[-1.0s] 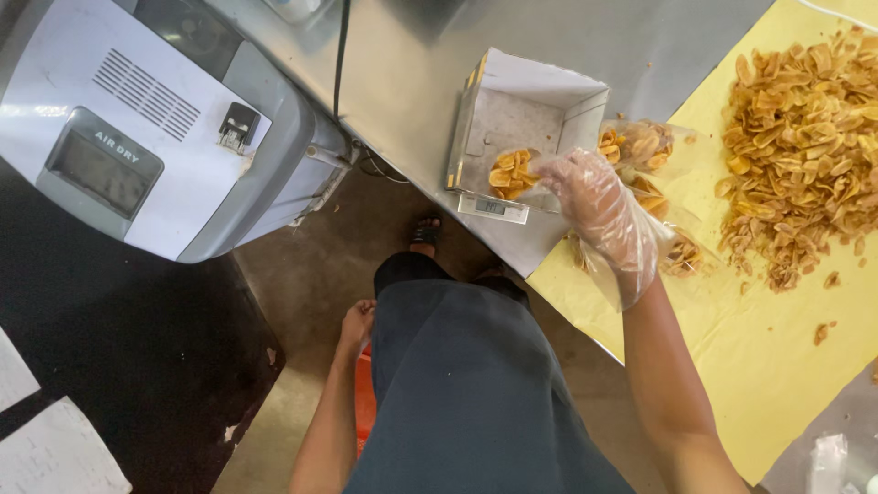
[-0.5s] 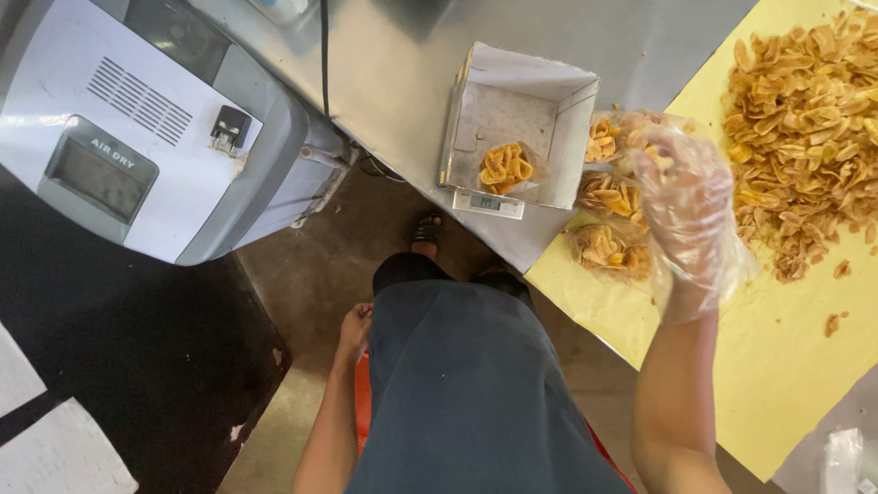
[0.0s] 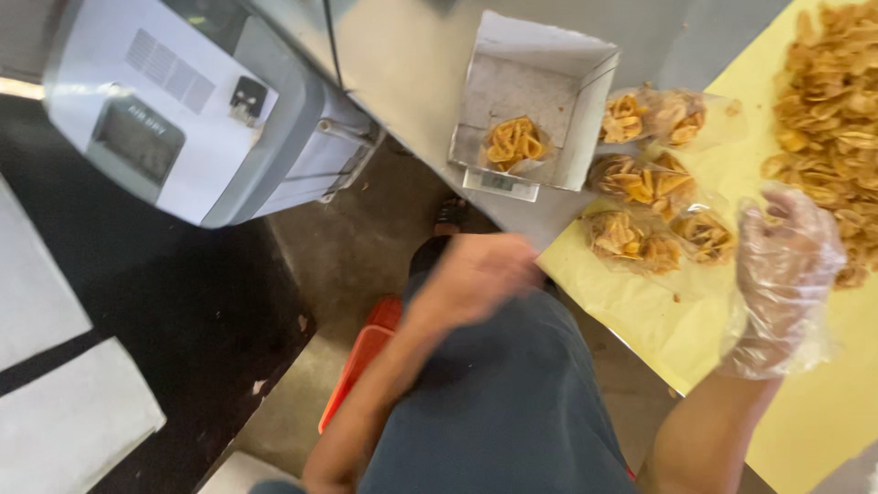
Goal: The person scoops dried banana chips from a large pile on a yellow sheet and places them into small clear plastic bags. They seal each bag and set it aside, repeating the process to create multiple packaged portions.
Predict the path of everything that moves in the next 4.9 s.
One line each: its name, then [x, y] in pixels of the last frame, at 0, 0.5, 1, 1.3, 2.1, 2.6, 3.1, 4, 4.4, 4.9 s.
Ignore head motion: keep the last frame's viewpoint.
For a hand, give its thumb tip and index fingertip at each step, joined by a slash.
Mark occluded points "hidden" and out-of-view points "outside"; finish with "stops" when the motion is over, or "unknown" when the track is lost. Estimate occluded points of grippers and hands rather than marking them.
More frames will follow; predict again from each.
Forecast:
small clear bag of banana chips: [514, 143] [514, 143] [514, 143] [454, 133] outside outside outside outside outside outside
left hand: [533, 268]/[535, 286] [833, 393]/outside [708, 172]/[770, 133] [402, 151]/[418, 149] outside outside [724, 113]/[711, 99] outside outside outside
right hand: [751, 215]/[767, 203] [788, 256]/[806, 252] [778, 302]/[792, 294] [753, 348]/[770, 347] [718, 365]/[733, 371] [699, 368]/[707, 369] [688, 365]/[704, 365] [692, 342]/[701, 345] [753, 110]/[772, 84] [696, 140]/[709, 96]

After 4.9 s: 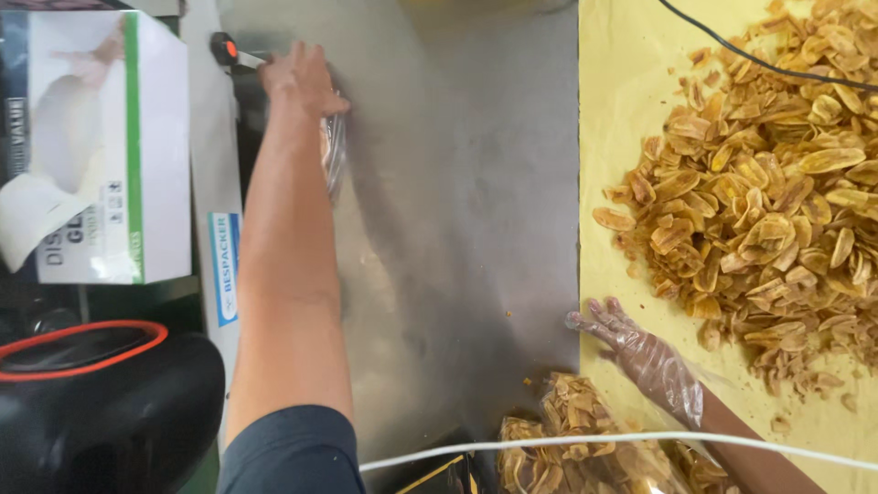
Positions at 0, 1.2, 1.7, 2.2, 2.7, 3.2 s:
small clear bag of banana chips: [331, 144] [290, 134] [279, 138] [305, 164] stops
small clear bag of banana chips: [527, 460] [527, 460] [527, 460] [527, 460] [528, 461] outside
left hand: [345, 110]/[317, 58] [271, 124]/[249, 131] [271, 115]/[241, 114] [457, 300]/[430, 302] [529, 469]/[533, 463] outside
right hand: [608, 353]/[575, 316] [575, 296]/[548, 272] [576, 313]/[550, 278] [803, 431]/[801, 423] outside outside

